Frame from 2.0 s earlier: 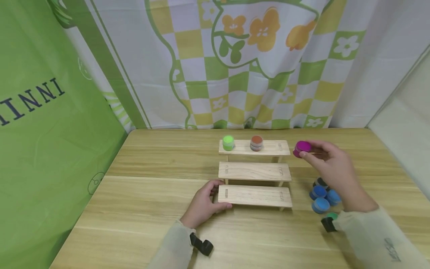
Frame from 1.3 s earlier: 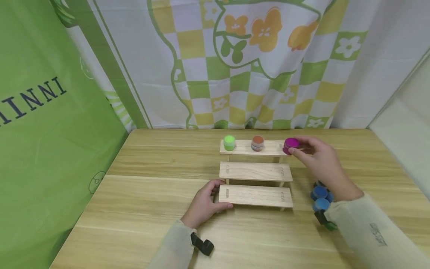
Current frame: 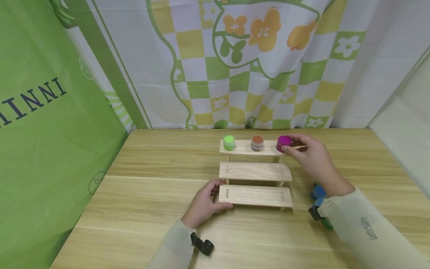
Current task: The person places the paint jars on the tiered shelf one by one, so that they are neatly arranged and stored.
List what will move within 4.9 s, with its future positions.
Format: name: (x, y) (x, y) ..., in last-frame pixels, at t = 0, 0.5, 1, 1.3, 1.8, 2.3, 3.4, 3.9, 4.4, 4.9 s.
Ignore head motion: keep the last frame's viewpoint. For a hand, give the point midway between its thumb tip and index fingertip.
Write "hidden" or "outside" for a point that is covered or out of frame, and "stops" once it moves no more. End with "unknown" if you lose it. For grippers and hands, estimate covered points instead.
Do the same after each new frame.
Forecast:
right hand: (286, 141) (288, 142) (293, 147) (299, 152) (309, 162) (318, 174) (330, 200) (329, 207) (330, 215) (330, 218)

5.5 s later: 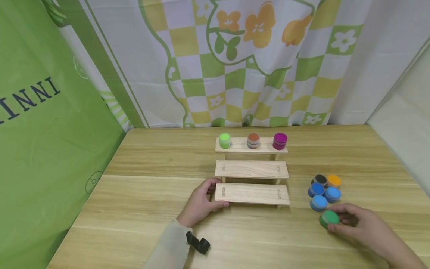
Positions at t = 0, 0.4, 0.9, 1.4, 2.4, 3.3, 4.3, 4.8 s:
dark green paint jar: (329, 219) (327, 217) (322, 209) (312, 201) (283, 178) (260, 171) (241, 168) (233, 167)
right hand: (328, 217) (327, 214) (322, 206) (312, 201) (283, 178) (261, 171) (243, 169) (235, 166)

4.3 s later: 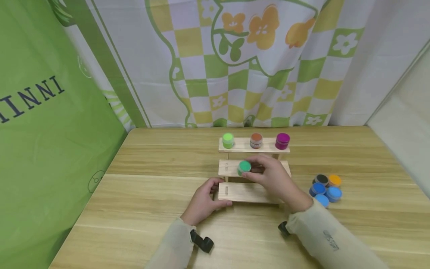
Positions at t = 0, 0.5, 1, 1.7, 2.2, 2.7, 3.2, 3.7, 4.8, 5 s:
dark green paint jar: (244, 167) (236, 166) (231, 165) (228, 164) stops
right hand: (246, 168) (238, 166) (233, 163) (231, 162) (231, 163) (239, 165) (250, 169) (261, 172) (286, 180) (290, 182)

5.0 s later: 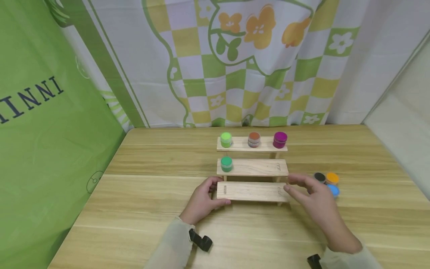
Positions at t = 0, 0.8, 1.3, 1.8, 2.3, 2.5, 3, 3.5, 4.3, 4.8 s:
right hand: (287, 180) (298, 189) (305, 191) (310, 193) (316, 192) (316, 193) (313, 198) (311, 202) (311, 200) (308, 197)

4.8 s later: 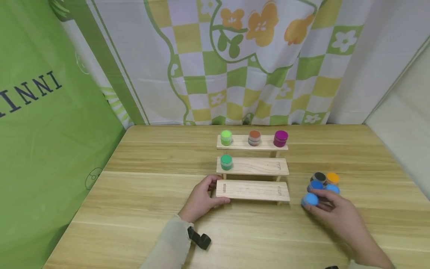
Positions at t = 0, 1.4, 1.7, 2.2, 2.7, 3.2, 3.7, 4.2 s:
light blue paint jar: (310, 200) (295, 190) (285, 182) (274, 174) (266, 169) (261, 167) stops
right hand: (308, 197) (295, 187) (286, 180) (275, 171) (267, 167) (262, 166) (260, 164) (259, 164)

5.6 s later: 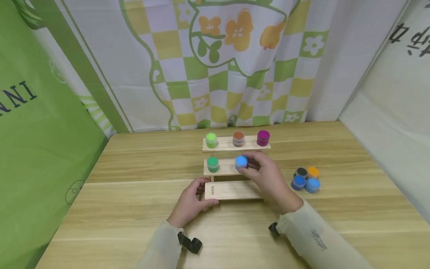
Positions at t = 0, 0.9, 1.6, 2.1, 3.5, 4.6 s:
right hand: (244, 162) (262, 168) (273, 171) (282, 173) (303, 173) (314, 184)

